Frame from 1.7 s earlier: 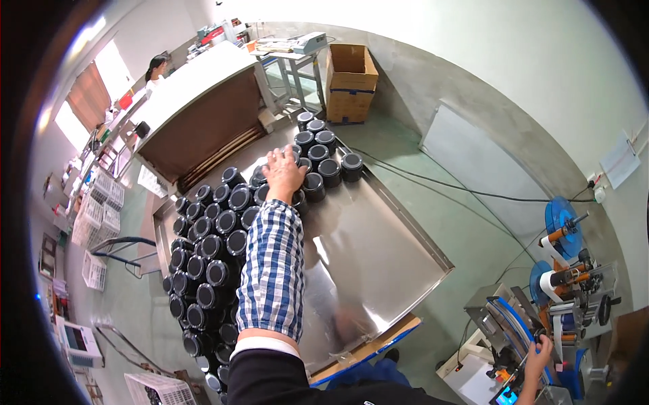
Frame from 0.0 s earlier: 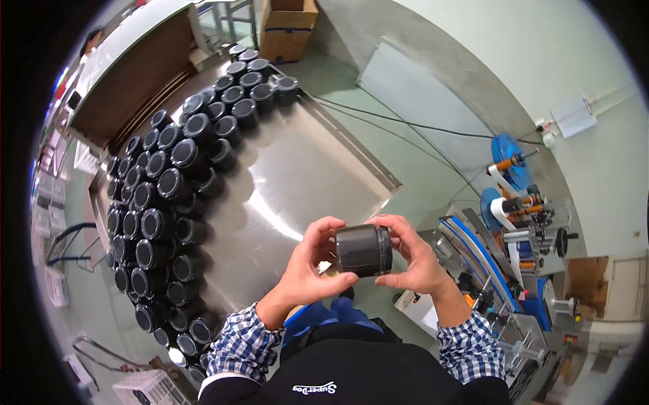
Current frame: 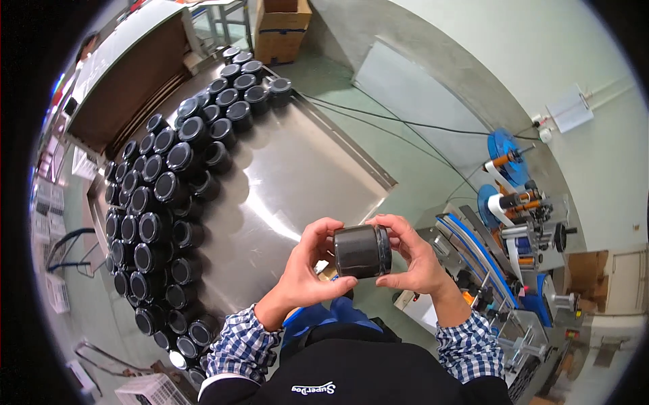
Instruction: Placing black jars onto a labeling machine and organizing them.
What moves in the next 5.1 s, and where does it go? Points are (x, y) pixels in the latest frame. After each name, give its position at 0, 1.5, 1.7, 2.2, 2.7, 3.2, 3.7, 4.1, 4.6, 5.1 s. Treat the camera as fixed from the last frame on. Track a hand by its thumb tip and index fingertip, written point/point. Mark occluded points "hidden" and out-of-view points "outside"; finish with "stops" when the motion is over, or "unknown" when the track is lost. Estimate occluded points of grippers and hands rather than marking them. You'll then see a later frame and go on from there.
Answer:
black jar: (362, 251) (495, 244) hidden hidden hidden hidden hidden hidden hidden hidden
black jar: (280, 92) (280, 92) (285, 89) (299, 122) (313, 165) (370, 198) (425, 228) (447, 233) (464, 237) (460, 234)
left hand: (354, 281)/(342, 223) (307, 169)/(295, 150) (296, 113)/(284, 86) (310, 131)/(293, 96) (318, 178)/(301, 151) (375, 222)/(367, 171) (422, 257)/(423, 196) (441, 264)/(443, 202) (458, 265)/(461, 209) (458, 262)/(452, 208)
right hand: (376, 287)/(376, 219) (488, 251)/(505, 244) (500, 255)/(514, 249) (457, 238)/(462, 222) (349, 204)/(349, 181) (390, 221)/(388, 165) (441, 259)/(443, 197) (456, 265)/(463, 204) (472, 263)/(476, 216) (473, 256)/(469, 212)

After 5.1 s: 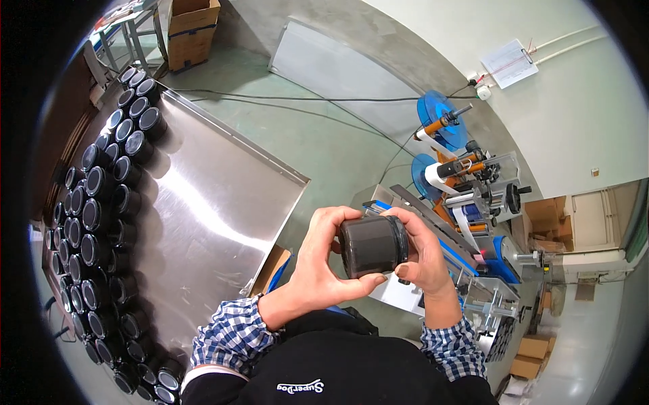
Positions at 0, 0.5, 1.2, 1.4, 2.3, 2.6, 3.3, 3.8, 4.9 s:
black jar: (373, 246) (369, 260) (335, 270) (323, 275) (299, 297) (280, 289) (220, 308) (223, 314) (223, 314)
black jar: (96, 216) (96, 216) (96, 216) (96, 216) (96, 216) (96, 216) (96, 216) (96, 216) (215, 226)
left hand: (378, 278)/(359, 214) (380, 293)/(351, 230) (366, 302)/(314, 240) (355, 299)/(302, 243) (250, 256)/(307, 251) (233, 256)/(279, 246) (172, 319)/(183, 310) (126, 233)/(101, 228) (226, 241)/(197, 210)
right hand: (393, 273)/(386, 211) (398, 282)/(373, 214) (373, 275)/(333, 218) (357, 279)/(323, 221) (315, 324)/(296, 264) (295, 311)/(271, 261) (238, 313)/(213, 287) (258, 293)/(245, 271) (223, 245)/(216, 202)

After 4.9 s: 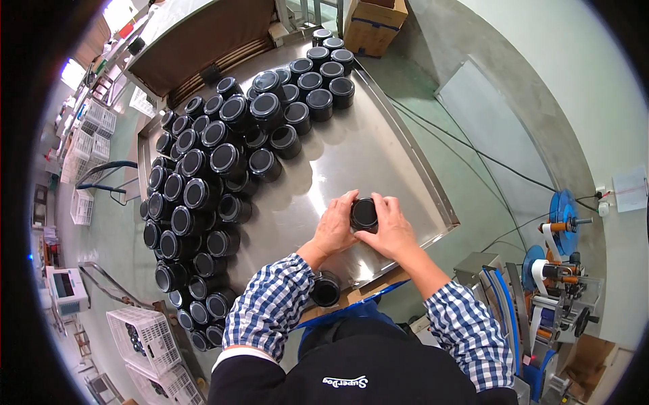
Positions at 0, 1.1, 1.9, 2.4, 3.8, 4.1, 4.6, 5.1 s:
black jar: (364, 215) (467, 303) (486, 307) (524, 294) hidden hidden hidden hidden
black jar: (227, 162) (227, 162) (227, 162) hidden (422, 243) (451, 270) (461, 288) (454, 296)
left hand: (364, 232)/(356, 191) (438, 317)/(463, 285) (466, 315)/(480, 270) (390, 237)/(391, 225) (437, 283)/(444, 212) (466, 312)/(490, 247) (475, 335)/(488, 256) (463, 314)/(491, 309)
right hand: (362, 234)/(377, 196) (458, 334)/(481, 271) (481, 328)/(508, 290) (513, 286)/(531, 285) (431, 281)/(467, 223) (465, 315)/(495, 260) (475, 336)/(512, 279) (469, 341)/(502, 286)

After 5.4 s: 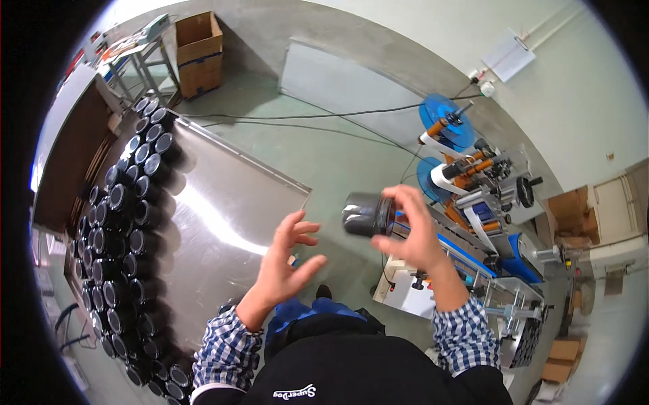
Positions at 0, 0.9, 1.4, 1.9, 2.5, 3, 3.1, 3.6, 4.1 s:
black jar: (369, 215) (449, 221) hidden hidden hidden hidden hidden hidden hidden
black jar: (122, 198) (122, 198) (122, 201) (212, 209) (302, 258) (309, 263) (311, 264) (318, 261) (358, 252)
left hand: (321, 259)/(304, 211) (153, 201)/(133, 209) (140, 194)/(119, 211) (245, 232)/(212, 192) (306, 282)/(284, 214) (322, 293)/(283, 218) (325, 291)/(286, 229) (331, 290)/(302, 216) (344, 259)/(350, 220)
right hand: (375, 241)/(387, 195) (452, 225)/(468, 218) (454, 217)/(462, 211) (287, 233)/(284, 179) (330, 290)/(319, 220) (340, 295)/(329, 220) (342, 296)/(329, 219) (341, 289)/(338, 234) (365, 281)/(375, 237)

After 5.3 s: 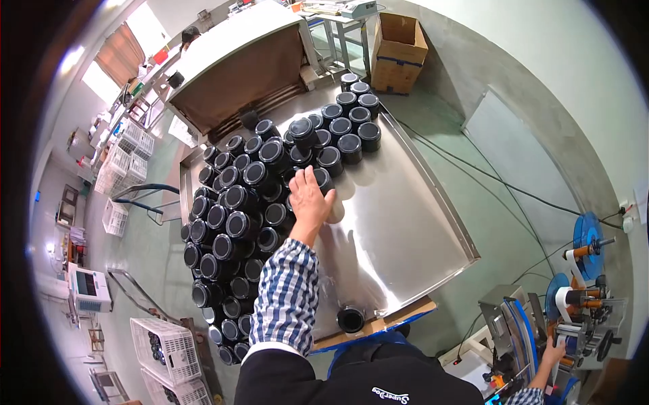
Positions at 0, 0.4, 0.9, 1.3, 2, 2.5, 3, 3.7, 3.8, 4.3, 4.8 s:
black jar: (320, 181) (348, 206) (412, 244) (457, 307) (479, 343) (479, 343) (526, 309) (546, 330) (550, 334) hidden hidden
black jar: (302, 133) (302, 133) (302, 133) (302, 133) (302, 133) (302, 133) (302, 133) (302, 133) (302, 133) (296, 129) (446, 243)
left hand: (335, 192)/(311, 169) (359, 222)/(345, 190) (417, 265)/(408, 224) (452, 335)/(471, 277) (462, 373)/(483, 294) (457, 341)/(485, 340) (461, 328)/(479, 295) (373, 230)/(361, 212) (354, 201)/(335, 182) (315, 136)/(291, 113) (442, 269)/(437, 191)
right hand: (550, 339)/(563, 341) (551, 313)/(560, 306) (464, 293)/(481, 262) (459, 337)/(480, 286) (471, 370)/(505, 327) (472, 372)/(507, 315) (519, 327)/(545, 302) (536, 337)/(553, 337) (544, 338)/(559, 339) (554, 340)/(564, 336) (454, 296)/(487, 250)

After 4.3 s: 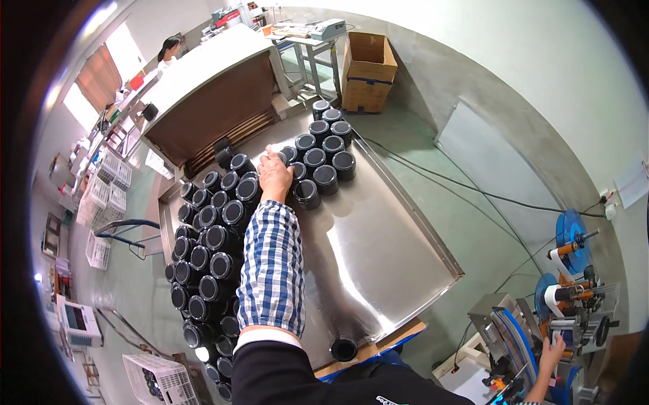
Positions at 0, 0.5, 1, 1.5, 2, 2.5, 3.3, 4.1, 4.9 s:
black jar: (276, 162) (435, 273) (481, 354) (476, 359) (473, 364) (512, 319) (543, 334) hidden hidden
black jar: (307, 193) (307, 193) (307, 193) (307, 193) (307, 193) (307, 193) (307, 193) (334, 208) (473, 351)
left hand: (295, 169)/(270, 146) (431, 296)/(421, 223) (461, 337)/(475, 310) (470, 363)/(469, 324) (462, 381)/(468, 349) (454, 337)/(462, 305) (353, 238)/(334, 220) (353, 216)/(324, 204) (455, 373)/(471, 312)
right hand: (551, 339)/(560, 335) (446, 319)/(474, 273) (449, 375)/(490, 327) (462, 387)/(505, 336) (467, 390)/(494, 339) (505, 337)/(528, 309) (535, 341)/(552, 337) (539, 315)/(546, 304) (459, 372)/(488, 326)

